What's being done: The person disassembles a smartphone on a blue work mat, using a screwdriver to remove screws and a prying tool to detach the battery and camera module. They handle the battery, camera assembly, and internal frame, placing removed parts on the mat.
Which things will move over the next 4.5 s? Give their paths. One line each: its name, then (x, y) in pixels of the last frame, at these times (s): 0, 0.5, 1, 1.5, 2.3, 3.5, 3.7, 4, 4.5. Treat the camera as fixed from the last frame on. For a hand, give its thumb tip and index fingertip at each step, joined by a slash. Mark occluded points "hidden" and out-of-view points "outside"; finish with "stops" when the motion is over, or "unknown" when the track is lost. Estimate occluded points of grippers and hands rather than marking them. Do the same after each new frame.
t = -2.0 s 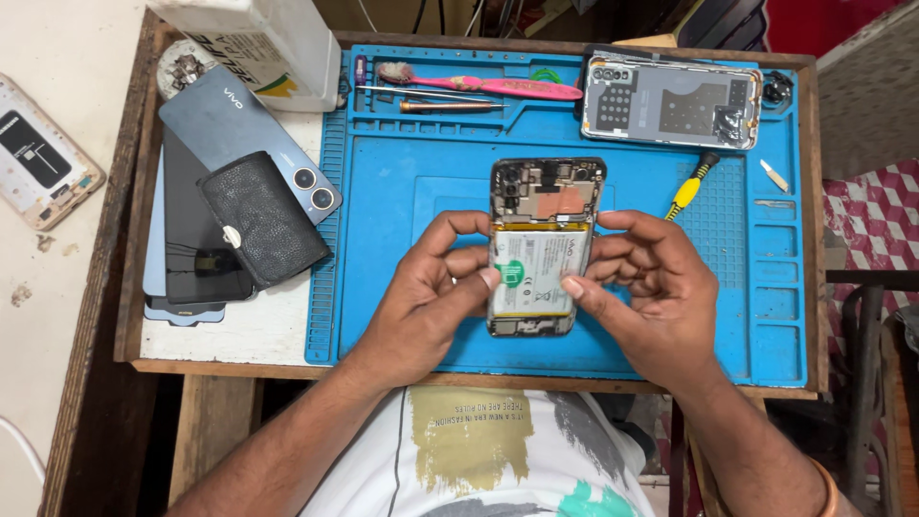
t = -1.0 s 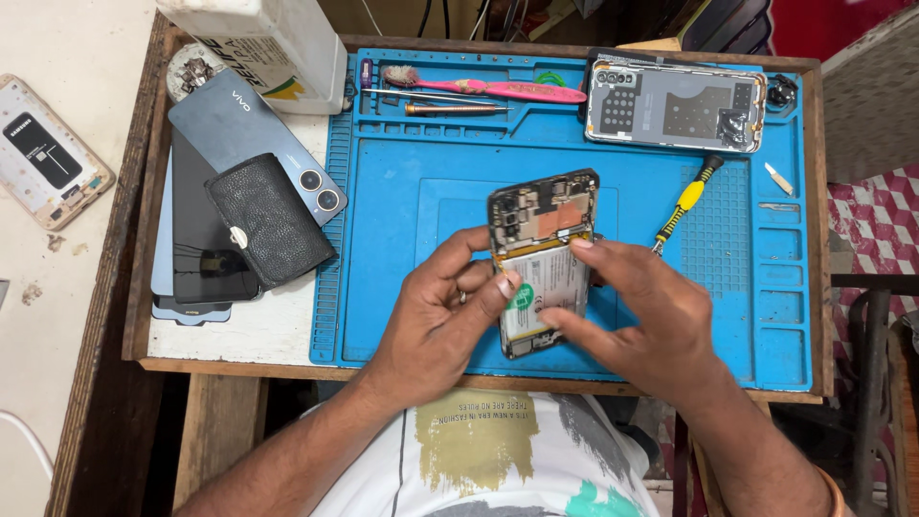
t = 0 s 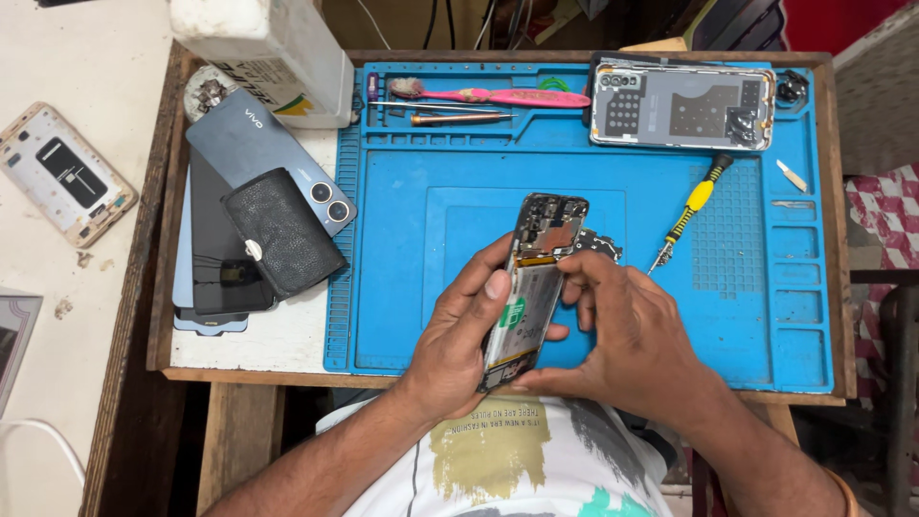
opened smartphone body: (533, 290) (518, 285) (515, 254) (564, 301) (554, 276) (553, 282) (552, 282) (552, 281) (537, 274)
white phone battery with yellow edges: (524, 312) (511, 306) (515, 274) (582, 299) (555, 272) (556, 282) (555, 283) (555, 281) (542, 273)
left hand: (496, 277)/(535, 233) (478, 273)/(515, 231) (459, 231)/(483, 200) (381, 240)/(514, 257) (532, 311)/(551, 271) (527, 321)/(545, 294) (527, 320)/(543, 296) (529, 317)/(548, 285) (524, 313)/(539, 284)
right hand: (517, 395)/(567, 263) (520, 376)/(547, 303) (558, 320)/(551, 260) (631, 256)/(617, 241) (574, 294)/(607, 204) (576, 294)/(593, 223) (577, 294)/(597, 222) (577, 292)/(591, 218) (589, 285)/(616, 202)

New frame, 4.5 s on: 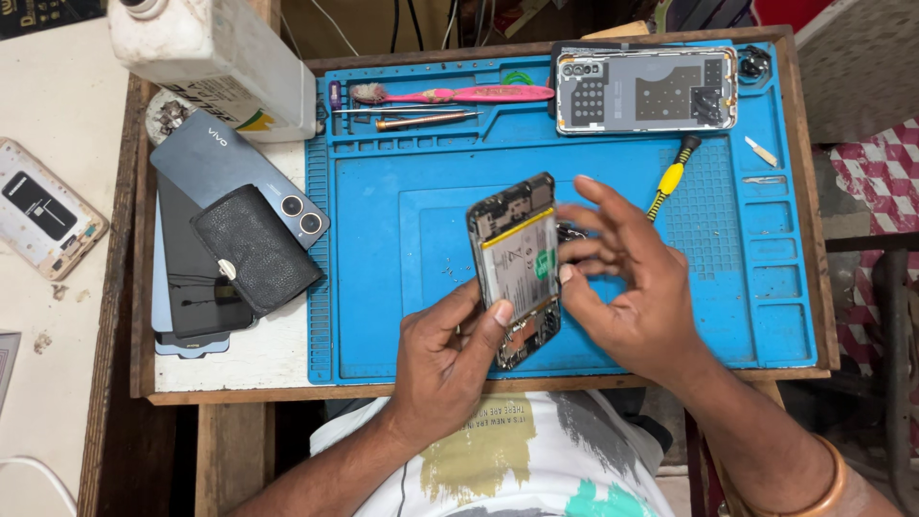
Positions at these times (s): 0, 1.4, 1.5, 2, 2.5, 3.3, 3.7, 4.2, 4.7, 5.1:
opened smartphone body: (515, 270) (529, 271) (534, 271) (556, 279) (523, 279) (525, 272) (517, 268) (491, 291) (503, 295) (498, 294)
white phone battery with yellow edges: (520, 269) (534, 269) (539, 271) (532, 272) (526, 273) (529, 272) (520, 265) (494, 286) (509, 298) (501, 298)
left hand: (504, 310)/(518, 279) (534, 338)/(529, 271) (547, 348)/(538, 278) (549, 364)/(542, 293) (497, 316)/(514, 279) (521, 335)/(515, 280) (486, 302)/(497, 260) (485, 299)/(487, 252) (501, 323)/(489, 300) (496, 319)/(487, 296)
right hand: (567, 277)/(587, 192) (556, 277)/(560, 254) (557, 278)/(560, 259) (562, 294)/(576, 283) (587, 272)/(586, 280) (548, 280)/(564, 250) (587, 266)/(577, 269) (568, 288)/(556, 293) (520, 338)/(545, 291) (542, 292)/(547, 290)

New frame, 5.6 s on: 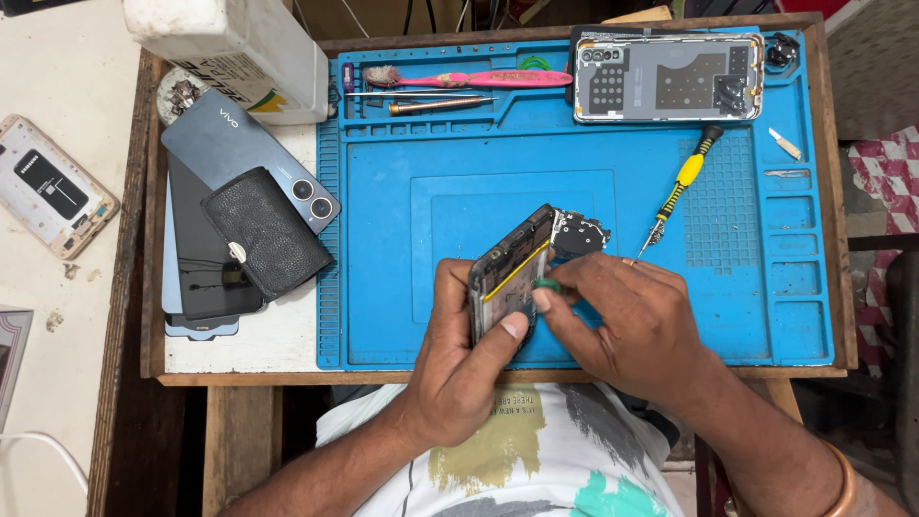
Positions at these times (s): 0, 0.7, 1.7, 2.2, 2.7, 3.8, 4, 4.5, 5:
opened smartphone body: (510, 284) (498, 312) (479, 347) (482, 325) (480, 321) (478, 310) (483, 314) (482, 317) (508, 333)
white phone battery with yellow edges: (514, 292) (502, 308) (484, 347) (486, 322) (481, 315) (475, 299) (481, 304) (480, 306) (530, 274)
left hand: (514, 318)/(506, 285) (456, 288)/(536, 271) (408, 308)/(517, 282) (423, 276)/(522, 259) (414, 245)/(537, 257) (405, 229)/(515, 243) (420, 231)/(525, 246) (425, 236)/(524, 249) (463, 251)/(542, 274)
right hand: (536, 296)/(559, 282) (551, 307)/(549, 319) (546, 333)/(552, 358) (540, 314)/(548, 327) (540, 303)/(549, 324) (524, 363)/(532, 285) (519, 362)/(516, 300) (522, 364)/(507, 329) (558, 304)/(574, 310)

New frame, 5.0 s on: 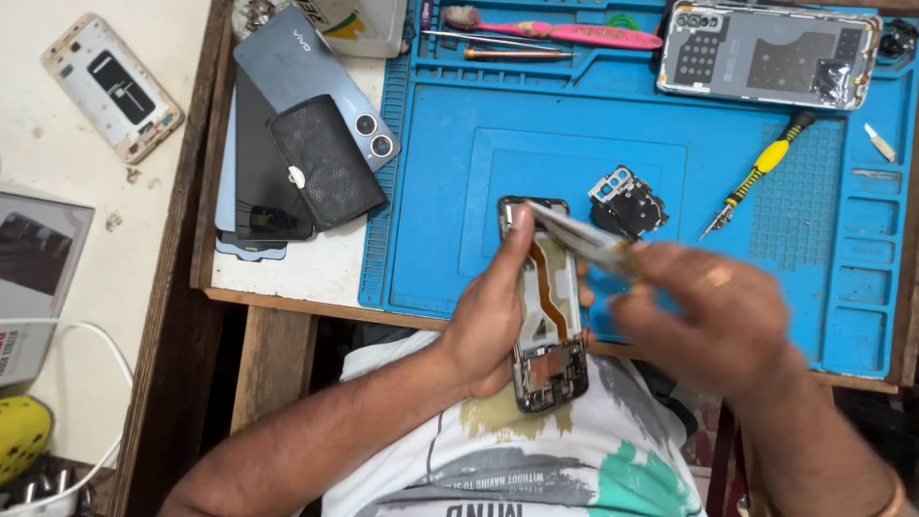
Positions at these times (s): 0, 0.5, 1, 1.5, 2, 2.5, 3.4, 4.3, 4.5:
opened smartphone body: (544, 303) (534, 284) (466, 234) (469, 224) (493, 228) (567, 291) (567, 166) (497, 193) (494, 195)
white phone battery with yellow edges: (586, 241) (664, 182) (777, 147) (779, 301) (755, 290) stops
left hand: (513, 213)/(587, 249) (485, 194)/(583, 218) (395, 164)/(496, 171) (412, 159)/(495, 173) (419, 157)/(522, 170) (550, 219)/(608, 252) (529, 172)/(507, 62) (469, 182)/(433, 69) (466, 185)/(430, 75)
right hand: (604, 280)/(621, 287) (715, 206)/(700, 206) (750, 185)/(826, 154) (784, 267)/(782, 232) (766, 252)/(778, 242) (645, 263)/(651, 211) (602, 265)/(607, 219) (557, 298)/(556, 254) (559, 291)/(555, 268)

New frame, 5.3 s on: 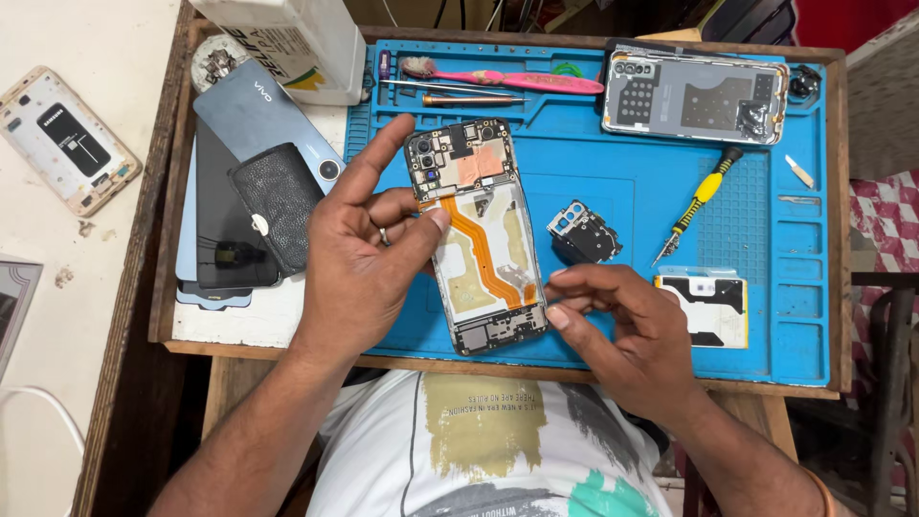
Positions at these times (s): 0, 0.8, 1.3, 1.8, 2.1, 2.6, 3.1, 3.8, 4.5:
opened smartphone body: (478, 237) (480, 232) (467, 240) (467, 241) (466, 243) (466, 242) (471, 245) (538, 276) (581, 303)
white phone battery with yellow edges: (704, 312) (705, 319) (829, 307) (713, 319) (693, 294) (694, 293) (719, 299) (697, 303) (697, 303)
left hand: (439, 215)/(405, 121) (445, 221)/(408, 120) (431, 226)/(399, 132) (434, 226)/(403, 131) (434, 228)/(401, 134) (433, 227)/(403, 136) (435, 234)/(407, 140) (507, 282)/(472, 170) (533, 341)/(514, 258)
right hand: (560, 317)/(560, 280) (697, 356)/(717, 290) outside/(788, 270) (725, 303)/(741, 237) (737, 293)/(750, 231) (740, 296)/(752, 236) (725, 301)/(753, 248) (604, 360)/(612, 334) (595, 366)/(605, 362)

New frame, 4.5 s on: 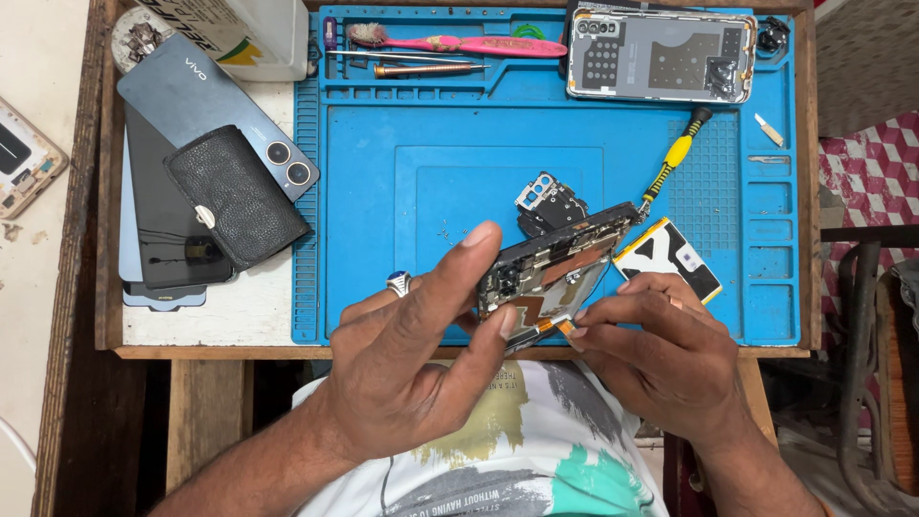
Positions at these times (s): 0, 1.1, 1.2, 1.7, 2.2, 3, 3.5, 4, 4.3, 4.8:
opened smartphone body: (553, 277) (502, 261) (501, 264) (503, 267) (449, 247) (447, 252) (454, 253) (458, 251) (456, 250) (464, 238)
white phone battery with yellow edges: (668, 264) (668, 264) (668, 264) (668, 264) (668, 264) (760, 259) (727, 303) (646, 291) (639, 265) (665, 250)
left hand: (504, 319)/(476, 234) (464, 239)/(438, 150) (468, 238)/(442, 150) (476, 245)/(447, 152) (444, 273)/(390, 167) (442, 271)/(395, 174) (445, 270)/(401, 175) (451, 268)/(402, 174) (448, 267)/(400, 172) (443, 247)/(404, 168)
right hand: (572, 339)/(581, 334) (563, 353)/(562, 306) (560, 357)/(553, 313) (555, 359)/(547, 309) (639, 319)/(709, 230) (825, 268)/(733, 215) (781, 339)/(724, 292) (635, 321)/(680, 246) (637, 298)/(682, 219) (685, 269)/(718, 209)

